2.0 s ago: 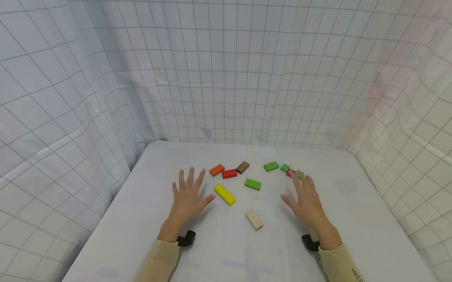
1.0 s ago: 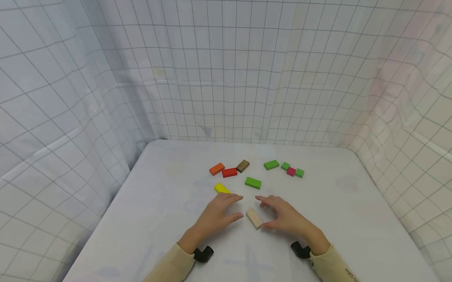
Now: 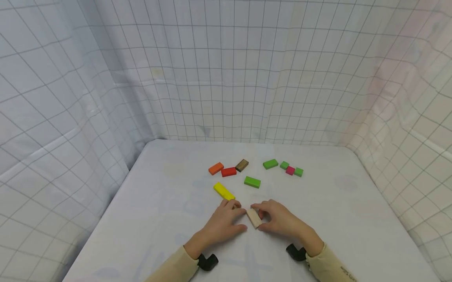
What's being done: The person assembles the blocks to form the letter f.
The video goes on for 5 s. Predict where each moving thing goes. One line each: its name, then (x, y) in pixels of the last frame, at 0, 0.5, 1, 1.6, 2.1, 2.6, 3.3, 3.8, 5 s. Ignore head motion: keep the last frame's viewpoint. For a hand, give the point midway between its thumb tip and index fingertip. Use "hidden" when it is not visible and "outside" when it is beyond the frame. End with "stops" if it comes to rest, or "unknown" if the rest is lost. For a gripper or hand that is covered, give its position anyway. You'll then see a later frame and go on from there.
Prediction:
pale natural wood block: (254, 218) (252, 216) (251, 213) (249, 206) (248, 203) (249, 203) (248, 204) (249, 205) (249, 208)
left hand: (240, 220) (241, 219) (240, 215) (239, 208) (238, 204) (239, 204) (239, 204) (241, 204) (237, 205)
right hand: (247, 218) (246, 216) (243, 214) (242, 208) (242, 205) (242, 206) (244, 204) (239, 183) (216, 180)

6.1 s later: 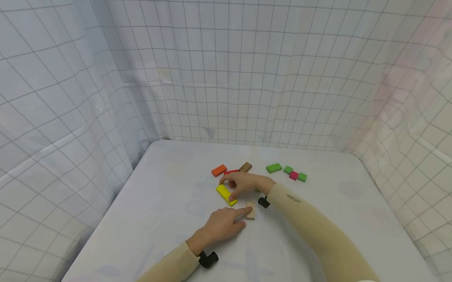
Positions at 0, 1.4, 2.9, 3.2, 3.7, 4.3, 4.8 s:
long yellow block: (226, 194) (232, 196) (250, 187) (251, 189) stops
right hand: (217, 192) (221, 190) (241, 179) (242, 182) (241, 186) (241, 189) (241, 190)

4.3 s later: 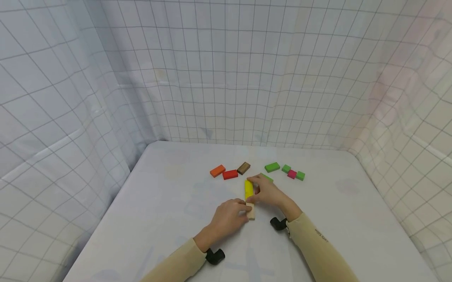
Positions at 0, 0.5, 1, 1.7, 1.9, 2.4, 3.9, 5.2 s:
right hand: (239, 189) (240, 190) (240, 190) (240, 188) (242, 183) (246, 174) (233, 162) (238, 167)

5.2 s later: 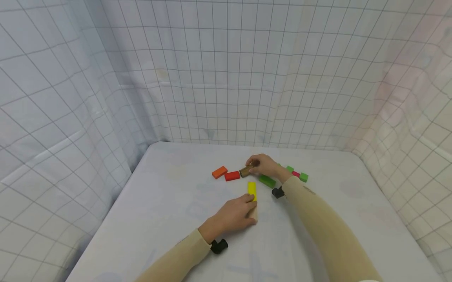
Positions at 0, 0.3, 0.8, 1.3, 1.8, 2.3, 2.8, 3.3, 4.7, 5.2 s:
right hand: (240, 168) (240, 165) (241, 164) (241, 166) (242, 169) (240, 174) (240, 174) (240, 175) (254, 170) (257, 177)

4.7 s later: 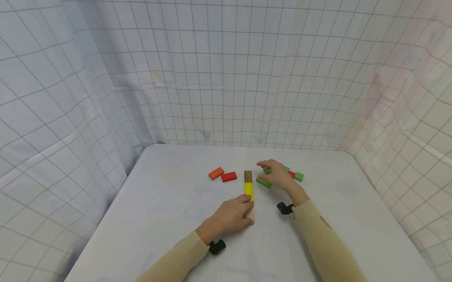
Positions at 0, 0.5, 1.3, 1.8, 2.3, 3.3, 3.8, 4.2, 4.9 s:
green rectangular block: (263, 183) (263, 181) (264, 180) (264, 180) (264, 180) (265, 181) (267, 180) (264, 177) (259, 174)
right hand: (250, 170) (253, 177) (254, 181) (254, 181) (254, 181) (256, 181) (258, 180) (255, 177) (250, 174)

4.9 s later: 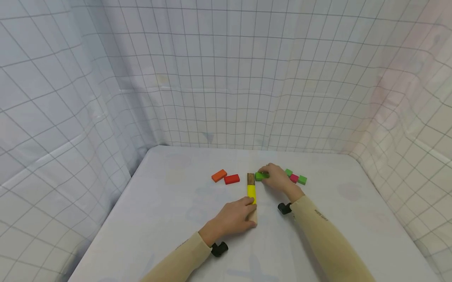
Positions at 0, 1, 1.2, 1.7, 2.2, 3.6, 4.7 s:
right hand: (253, 177) (252, 177) (252, 177) (253, 177) (254, 174) (229, 179) (234, 176)

